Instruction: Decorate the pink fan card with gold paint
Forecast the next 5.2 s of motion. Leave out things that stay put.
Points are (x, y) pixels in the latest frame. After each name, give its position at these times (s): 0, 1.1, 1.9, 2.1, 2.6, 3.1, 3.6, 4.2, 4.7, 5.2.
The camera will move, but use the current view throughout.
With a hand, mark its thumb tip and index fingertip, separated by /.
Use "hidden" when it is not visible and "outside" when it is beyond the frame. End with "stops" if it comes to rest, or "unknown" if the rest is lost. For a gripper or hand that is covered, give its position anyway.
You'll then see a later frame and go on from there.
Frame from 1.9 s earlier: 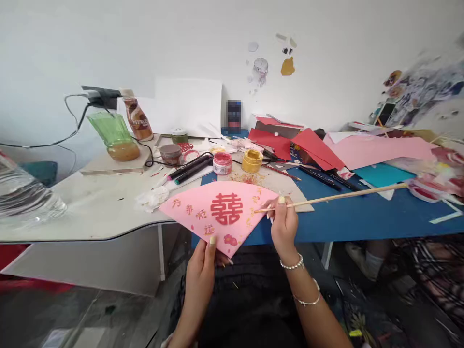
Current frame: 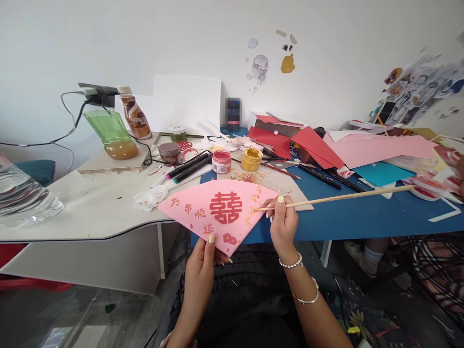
long wooden stick: (334, 198) (330, 198) (326, 197) (327, 197) (357, 196) (256, 104) (224, 114) (242, 103) (238, 103) (296, 135)
right hand: (278, 201)/(270, 209) (279, 201)/(271, 211) (272, 202)/(266, 213) (273, 202)/(267, 213) (303, 189)/(291, 198) (224, 136)/(228, 142) (219, 146)/(221, 150) (225, 134)/(228, 140) (226, 137)/(229, 142) (255, 144)/(253, 154)

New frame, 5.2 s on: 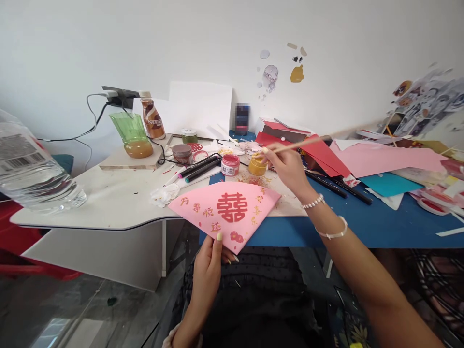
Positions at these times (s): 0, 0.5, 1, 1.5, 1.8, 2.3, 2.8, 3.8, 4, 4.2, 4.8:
long wooden stick: (304, 142) (317, 185) stops
right hand: (265, 150)/(262, 158) (278, 191)/(277, 202) (272, 196)/(273, 207) (271, 196)/(273, 207) (271, 197)/(274, 209) (273, 197)/(274, 208) (272, 197)/(275, 209) (274, 197)/(276, 208) (273, 197)/(275, 208) (275, 197)/(276, 209) (274, 196)/(272, 206)

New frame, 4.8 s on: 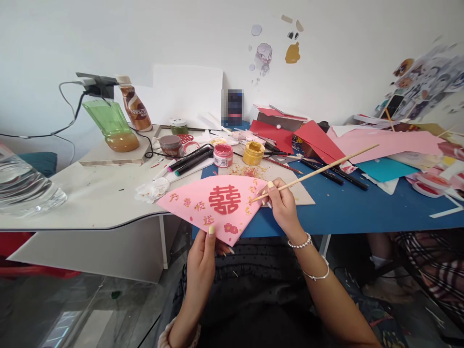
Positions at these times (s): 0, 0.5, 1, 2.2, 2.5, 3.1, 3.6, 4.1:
long wooden stick: (314, 173) (314, 174) (316, 174) (324, 178) (350, 190) (333, 181) stops
right hand: (269, 186)/(267, 196) (268, 188)/(266, 198) (269, 188)/(267, 198) (276, 185)/(273, 197) (296, 183)/(287, 193) (279, 186)/(275, 195) (277, 187)/(273, 197) (275, 187)/(272, 198)

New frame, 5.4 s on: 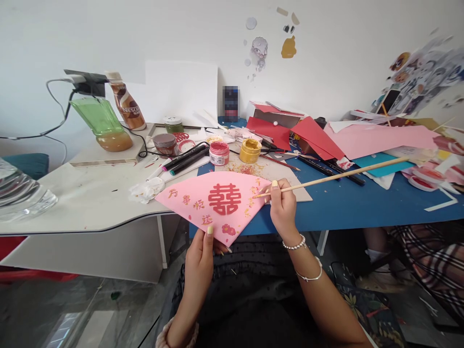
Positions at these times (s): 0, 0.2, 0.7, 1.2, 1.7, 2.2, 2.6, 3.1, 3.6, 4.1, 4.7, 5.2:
long wooden stick: (330, 178) (330, 179) (329, 179) (328, 179) (345, 56) (212, 101) (211, 107) (213, 106) (216, 103) (225, 92) (312, 168) (312, 162)
left hand: (214, 229)/(219, 239) (213, 227)/(219, 237) (214, 227)/(219, 236) (215, 227)/(220, 237) (212, 230)/(218, 240) (210, 230)/(220, 224) (209, 229)/(219, 226) (210, 231)/(220, 231) (210, 230)/(219, 235) (211, 230)/(220, 233) (212, 227)/(220, 231) (214, 228)/(220, 237)
right hand: (273, 184)/(271, 195) (273, 185)/(270, 195) (272, 186)/(269, 195) (272, 185)/(268, 194) (250, 117)/(255, 133) (209, 132)/(212, 139) (211, 137)/(214, 143) (212, 137)/(216, 144) (213, 135)/(217, 141) (213, 123)/(220, 131) (271, 175)/(270, 185) (272, 175)/(271, 190)

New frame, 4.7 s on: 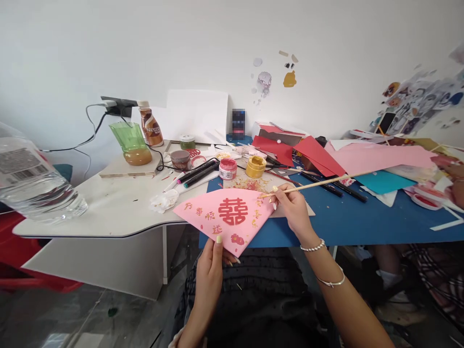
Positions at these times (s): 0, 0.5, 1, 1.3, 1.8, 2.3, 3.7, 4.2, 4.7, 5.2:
long wooden stick: (313, 185) (314, 179) (311, 178) (311, 179) (315, 178) (317, 179) (338, 195) (331, 189) (332, 188) (328, 188)
right hand: (276, 190)/(275, 199) (277, 190)/(277, 204) (272, 191)/(274, 204) (272, 192)/(273, 205) (274, 193)/(275, 205) (276, 192)/(276, 206) (304, 189)/(295, 201) (281, 197)/(278, 209) stops

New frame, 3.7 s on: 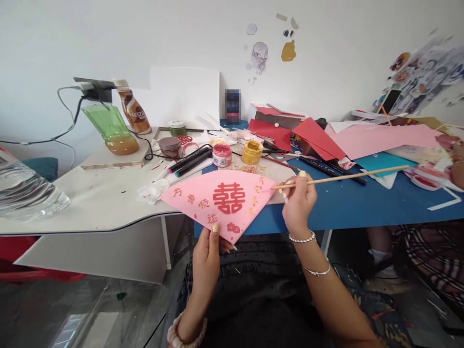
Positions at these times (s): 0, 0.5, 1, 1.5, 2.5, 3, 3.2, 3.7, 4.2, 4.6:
long wooden stick: (339, 178) (331, 172) (333, 171) (328, 171) (327, 171) (325, 171) (325, 171) (328, 172) (328, 175) (361, 195)
right hand: (302, 173)/(293, 186) (278, 183)/(274, 195) (278, 181)/(274, 194) (278, 182)/(275, 196) (277, 184)/(274, 198) (273, 185)/(272, 198) (273, 185)/(272, 198) (275, 185)/(273, 199) (275, 185)/(273, 198) (304, 184)/(292, 195)

